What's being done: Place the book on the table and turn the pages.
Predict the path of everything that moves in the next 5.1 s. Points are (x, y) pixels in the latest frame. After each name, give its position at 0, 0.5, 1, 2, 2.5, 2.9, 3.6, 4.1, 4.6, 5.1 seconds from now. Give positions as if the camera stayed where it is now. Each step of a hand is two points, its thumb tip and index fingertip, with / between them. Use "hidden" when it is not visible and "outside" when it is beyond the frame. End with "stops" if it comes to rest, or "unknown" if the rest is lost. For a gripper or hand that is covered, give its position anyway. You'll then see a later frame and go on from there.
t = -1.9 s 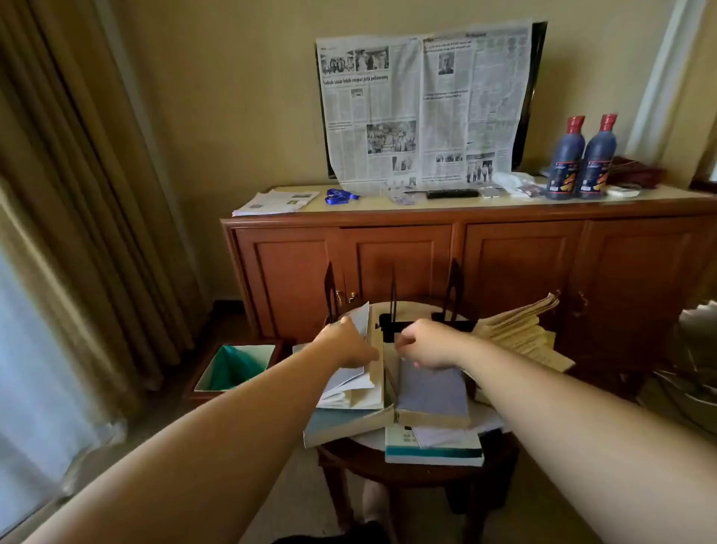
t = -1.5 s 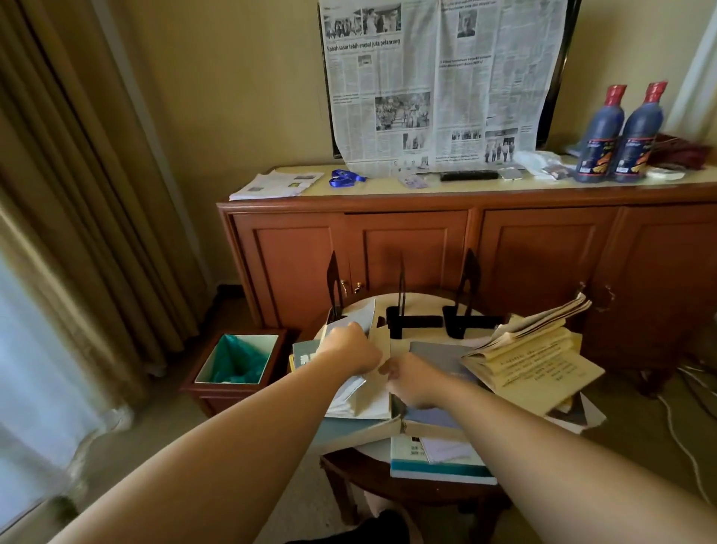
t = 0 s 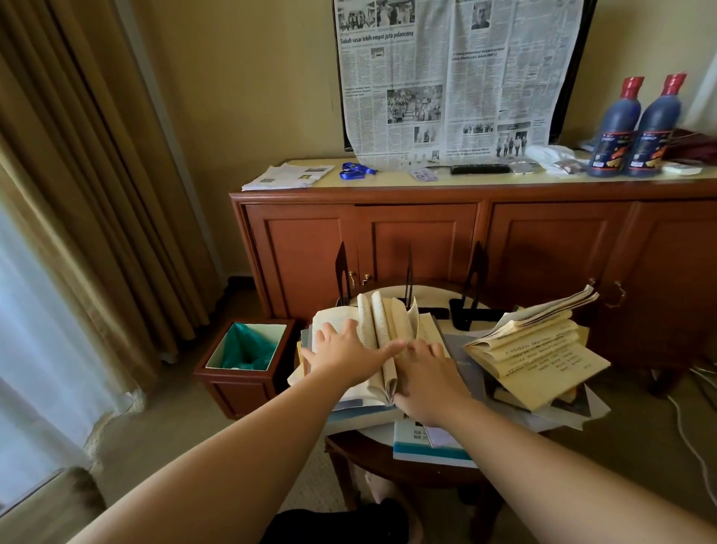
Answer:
grey-covered paperback book: (383, 353) (385, 350) (383, 347) (388, 373) (392, 379) (392, 378) (391, 382) (394, 382) (391, 378) (402, 374)
left hand: (404, 338)/(352, 320) (378, 365)/(351, 329) (380, 369)/(394, 350) (413, 389)/(408, 360) (417, 403)/(400, 351) (418, 404)/(402, 351) (417, 416)/(404, 348) (419, 415)/(405, 346) (396, 370)/(367, 345) (425, 350)/(407, 324)
right hand: (388, 385)/(392, 345) (401, 382)/(405, 352) (389, 384)/(412, 353) (411, 385)/(405, 364) (428, 376)/(412, 337) (416, 368)/(412, 335) (413, 360)/(415, 338) (430, 401)/(430, 368) (433, 401)/(432, 374) (425, 411)/(455, 352)

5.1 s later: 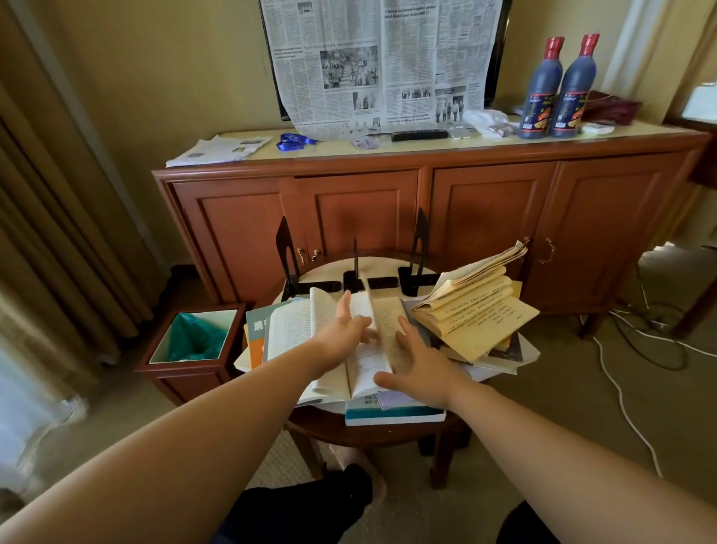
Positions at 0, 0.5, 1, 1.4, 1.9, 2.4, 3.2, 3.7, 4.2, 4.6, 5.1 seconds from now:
left hand: (369, 317)/(351, 293) (378, 377)/(369, 323) (378, 392)/(363, 321) (380, 389)/(363, 321) (381, 391)/(365, 320) (379, 390)/(362, 320) (361, 349)/(311, 311) (355, 308)/(350, 307) (372, 365)/(371, 339) (376, 379)/(365, 319) (379, 381)/(364, 320)
right hand: (370, 376)/(399, 316) (393, 357)/(379, 344) (366, 326)/(372, 306) (373, 334)/(377, 310) (378, 363)/(385, 334) (375, 315)/(375, 298) (379, 355)/(384, 328) (382, 334)/(385, 320) (408, 353)/(396, 347) (371, 350)/(367, 325) (364, 319)/(372, 299)

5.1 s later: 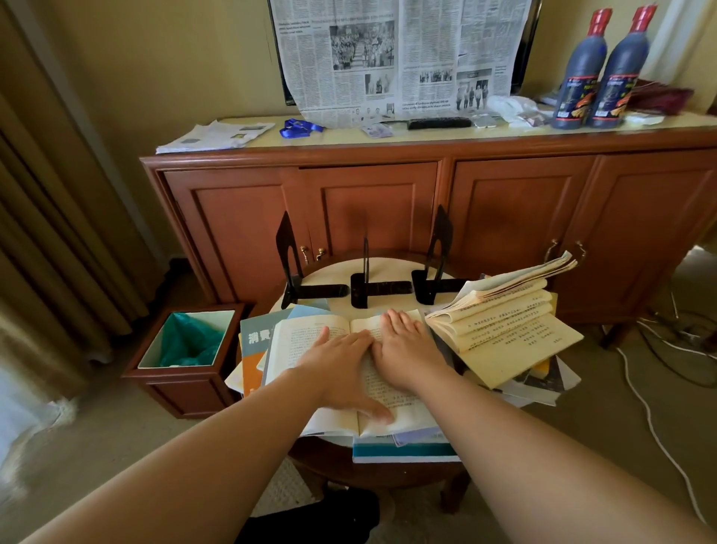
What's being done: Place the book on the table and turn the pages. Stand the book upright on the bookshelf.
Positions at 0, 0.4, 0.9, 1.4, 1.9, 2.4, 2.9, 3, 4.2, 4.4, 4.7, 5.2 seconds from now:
grey-covered paperback book: (354, 374) (354, 376) (354, 374) (354, 373) (353, 377) (352, 375) (354, 384) (355, 383) (373, 363) (368, 352) (345, 335) (315, 290)
left hand: (393, 412)/(375, 334) (395, 414)/(377, 333) (394, 412)/(376, 335) (394, 411)/(375, 333) (344, 370)/(319, 336) (331, 390)/(262, 362) (321, 399)/(284, 366) (320, 388)/(298, 352) (379, 381)/(348, 340) (363, 367)/(341, 355) (345, 358)/(343, 335) (318, 307)/(309, 276)
right hand: (376, 334)/(385, 309) (399, 397)/(404, 356) (382, 348)/(377, 321) (393, 373)/(398, 338) (390, 386)/(414, 371) (392, 393)/(438, 367) (402, 404)/(448, 376) (407, 397)/(443, 375) (395, 374)/(385, 356) (395, 368)/(383, 347) (386, 352)/(383, 330) (353, 310)/(364, 306)

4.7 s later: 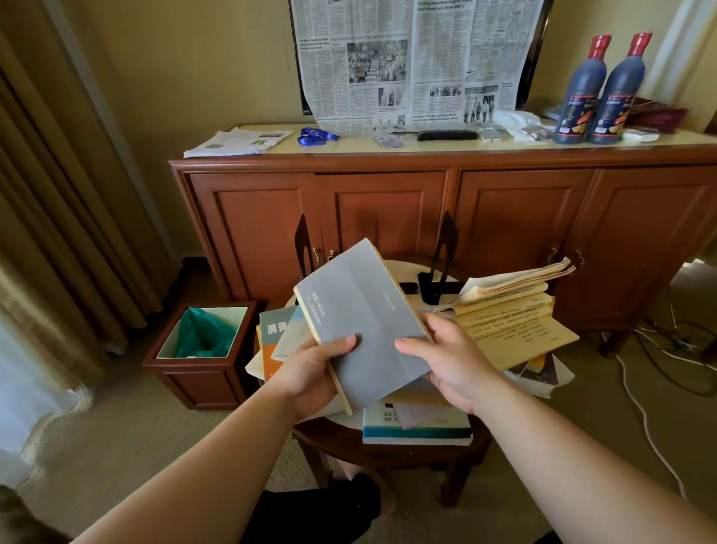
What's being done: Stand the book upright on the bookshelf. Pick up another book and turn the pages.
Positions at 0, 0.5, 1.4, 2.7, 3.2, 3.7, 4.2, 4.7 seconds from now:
grey-covered paperback book: (362, 323) (334, 285) (335, 249) (372, 246) (364, 249) (352, 249) stops
yellowed book with folded pages: (512, 315) (512, 315) (512, 315) (512, 315) (512, 315) (512, 315) (508, 316) (450, 312)
left hand: (360, 344)/(357, 326) (336, 299)/(328, 272) (337, 256)/(327, 241) (377, 283)/(370, 244) (382, 280)/(360, 242) (417, 313)/(403, 279) (472, 299)/(472, 291) (417, 328)/(413, 312)
right hand: (397, 340)/(394, 321) (367, 304)/(376, 302) (362, 325)/(388, 298) (363, 325)/(387, 301) (365, 319)/(387, 300) (406, 343)/(410, 334) (484, 321)/(490, 318) (433, 320)/(441, 309)

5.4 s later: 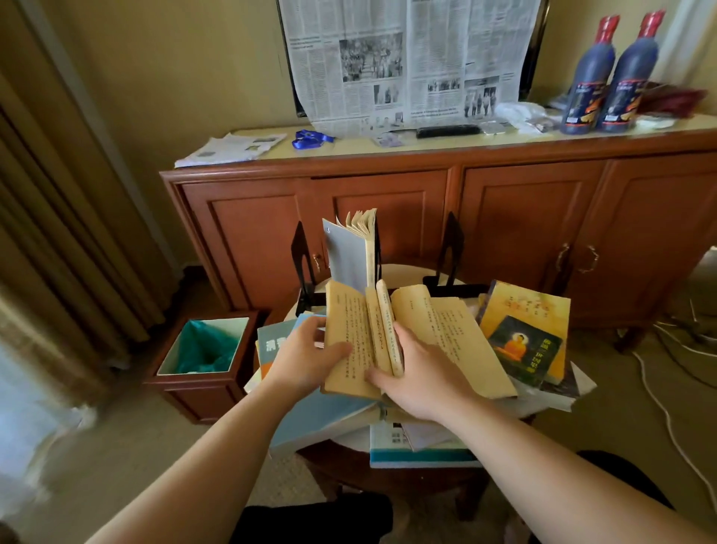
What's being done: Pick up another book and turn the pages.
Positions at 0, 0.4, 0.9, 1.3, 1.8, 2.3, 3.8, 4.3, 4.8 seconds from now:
yellowed book with folded pages: (401, 340) (399, 354) (402, 356) (400, 356) (398, 354) (399, 356) (396, 360) (396, 360) (400, 355)
left hand: (348, 339)/(334, 318) (366, 329)/(400, 330) (415, 364)/(391, 346) (404, 380)/(424, 322) (434, 369)/(442, 343) (444, 381)/(423, 329) (437, 397)/(413, 323) (439, 397)/(415, 319) (419, 318)/(391, 316)
right hand: (363, 367)/(377, 318) (363, 380)/(385, 331) (414, 362)/(432, 334) (412, 375)/(442, 326) (454, 369)/(468, 318) (440, 364)/(434, 353) (432, 336)/(425, 307) (444, 366)/(449, 334) (444, 362)/(458, 331)

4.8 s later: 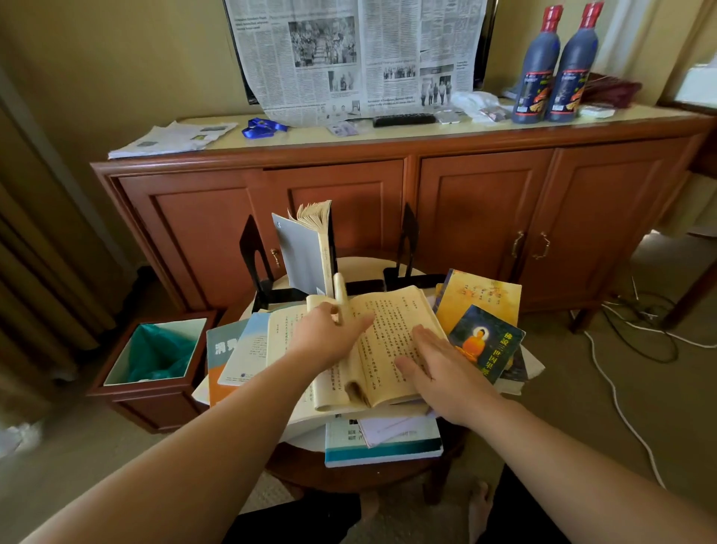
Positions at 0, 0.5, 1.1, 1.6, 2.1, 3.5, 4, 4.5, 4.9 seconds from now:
small dark green Buddha booklet: (485, 342) (485, 342) (485, 342) (485, 342) (485, 342) (485, 342) (517, 375) (448, 508) (448, 508)
left hand: (372, 311)/(346, 311) (386, 361)/(405, 336) (391, 394)/(376, 312) (395, 392)/(375, 309) (394, 392)/(375, 310) (366, 275)/(355, 281) (387, 368)/(391, 324) (393, 382)/(366, 314) (393, 383)/(359, 310)
right hand: (395, 355)/(412, 323) (427, 354)/(441, 296) (388, 328)/(385, 304) (406, 354)/(410, 320) (386, 332)/(386, 304) (385, 377)/(422, 300) (426, 363)/(424, 315) (382, 350)/(380, 325) (368, 310)/(376, 293)

